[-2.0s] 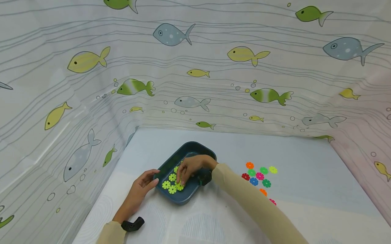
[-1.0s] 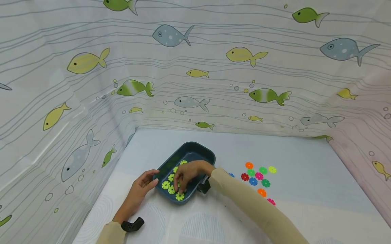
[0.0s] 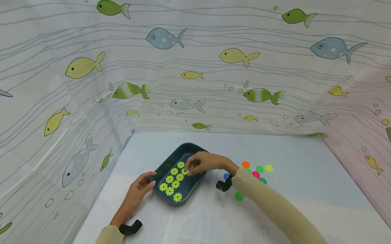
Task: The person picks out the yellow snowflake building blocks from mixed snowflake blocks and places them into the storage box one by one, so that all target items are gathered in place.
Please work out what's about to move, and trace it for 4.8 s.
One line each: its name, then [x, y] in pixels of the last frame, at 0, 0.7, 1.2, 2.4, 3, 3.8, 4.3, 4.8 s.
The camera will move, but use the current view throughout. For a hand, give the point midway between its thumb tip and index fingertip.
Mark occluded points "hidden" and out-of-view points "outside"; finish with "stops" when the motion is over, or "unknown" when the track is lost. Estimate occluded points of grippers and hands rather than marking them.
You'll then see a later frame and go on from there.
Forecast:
right hand: [183, 174] [208, 166] [226, 167] [264, 169] [267, 168] [266, 169] [266, 173] [268, 171]

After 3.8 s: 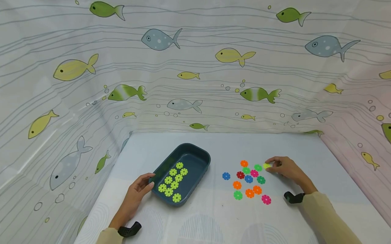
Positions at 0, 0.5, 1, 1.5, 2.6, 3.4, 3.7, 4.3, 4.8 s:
yellow snowflake block: [266, 165] [268, 169] [269, 170] [265, 164] [248, 160] [235, 159] [229, 160] [216, 162] [204, 165]
right hand: [264, 168] [265, 172] [266, 169] [263, 163] [246, 159] [234, 158] [227, 158] [213, 161] [201, 164]

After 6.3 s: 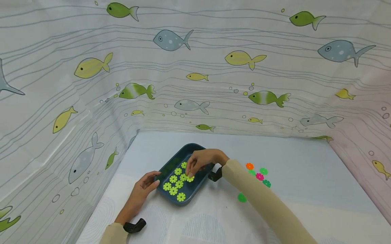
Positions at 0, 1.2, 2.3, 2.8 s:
yellow snowflake block: [190, 178] [184, 180] [187, 187] [186, 188]
right hand: [184, 176] [179, 179] [180, 186] [179, 185]

